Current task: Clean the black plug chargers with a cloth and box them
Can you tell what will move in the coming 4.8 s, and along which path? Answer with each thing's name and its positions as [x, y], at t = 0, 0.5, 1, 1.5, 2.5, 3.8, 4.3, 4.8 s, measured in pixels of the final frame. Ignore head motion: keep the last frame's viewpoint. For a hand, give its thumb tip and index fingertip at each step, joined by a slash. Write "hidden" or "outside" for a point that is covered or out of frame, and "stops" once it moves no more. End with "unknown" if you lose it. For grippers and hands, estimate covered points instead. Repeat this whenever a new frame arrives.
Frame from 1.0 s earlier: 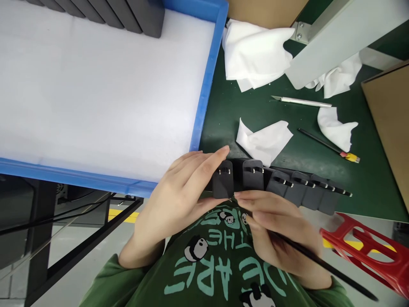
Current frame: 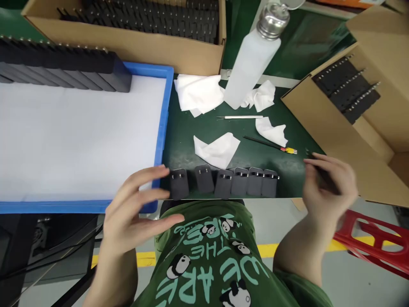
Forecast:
black tweezers: [268, 175] [269, 156] stops
small white cloth: [271, 131] [271, 131] [271, 131] [269, 130] [301, 98] hidden hidden hidden
left hand: [182, 209]/[171, 196] [212, 195]/[213, 165] [206, 197]/[201, 151] [196, 194]/[191, 149] [192, 191]/[187, 152] [198, 198]/[191, 151] [198, 198]/[192, 151] [193, 192]/[191, 151]

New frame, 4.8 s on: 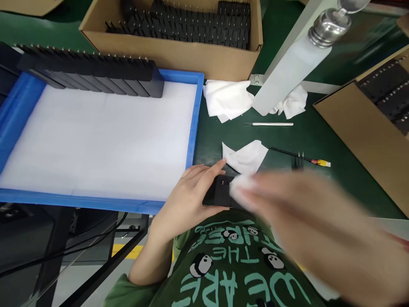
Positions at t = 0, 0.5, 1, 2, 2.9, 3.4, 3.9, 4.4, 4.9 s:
small white cloth: hidden [224, 203] [262, 207] [261, 174] [344, 188] [384, 195] [325, 285] [383, 224] hidden
three black plug chargers: [230, 191] [239, 193] [241, 192] [236, 193] [249, 188] [244, 193] [233, 212] [232, 238] [215, 218]
left hand: [225, 201]/[228, 161] [220, 196]/[228, 163] [228, 202]/[228, 160] [286, 221]/[303, 211] [261, 221]/[262, 194] [254, 206]/[257, 182] [209, 193]/[236, 183] [200, 197]/[241, 197] [175, 184]/[221, 188]

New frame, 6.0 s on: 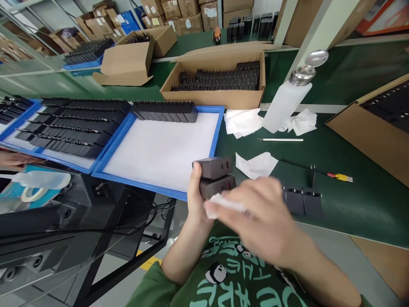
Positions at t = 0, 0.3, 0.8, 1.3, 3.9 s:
small white cloth: [219, 206] [247, 188] [240, 184] hidden hidden
larger white cloth: [256, 165] [256, 165] [256, 165] [256, 165] [223, 158]
right hand: [236, 205]/[221, 203] [247, 197]/[229, 197] [258, 185]/[235, 184] [254, 210]/[245, 172] [256, 163]/[233, 152]

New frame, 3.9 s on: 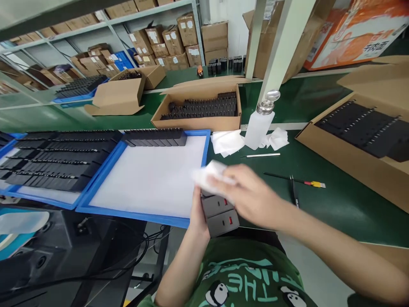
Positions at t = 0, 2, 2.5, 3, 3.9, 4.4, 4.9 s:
larger white cloth: [213, 178] [267, 177] stops
row of black plug chargers: [163, 138] [163, 138] [159, 137] [162, 136] [162, 137] [245, 214] [260, 209]

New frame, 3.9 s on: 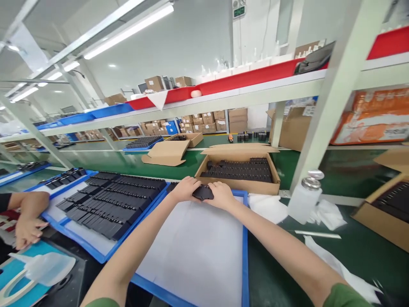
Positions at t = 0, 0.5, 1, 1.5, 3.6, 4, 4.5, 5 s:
larger white cloth: [332, 264] [332, 264] [332, 264] [338, 263] hidden outside outside [369, 287]
row of black plug chargers: [203, 192] outside outside outside outside outside outside outside
left hand: [203, 194]/[199, 186] outside outside/[312, 286] outside/[264, 266] outside outside outside outside
right hand: [204, 197]/[208, 188] outside/[329, 296] outside/[349, 271] [354, 259]/[355, 261] unknown

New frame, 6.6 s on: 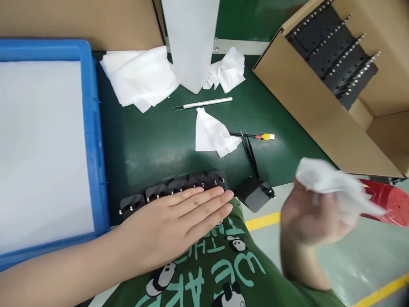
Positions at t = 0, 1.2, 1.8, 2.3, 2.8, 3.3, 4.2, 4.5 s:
larger white cloth: [336, 187] [275, 174] [308, 189] [205, 211] [137, 251] [223, 197] [178, 186] [156, 181]
row of black plug chargers: [189, 192] [184, 197] [191, 197] [191, 198] [187, 198] [187, 199] [184, 202] [183, 199]
left hand: [196, 226]/[226, 211] [230, 187]/[239, 145] unknown
right hand: [320, 187]/[336, 180] [279, 192]/[278, 178] [301, 202]/[311, 196] [211, 219]/[196, 215] [135, 270]/[133, 259] [232, 215]/[214, 200] unknown

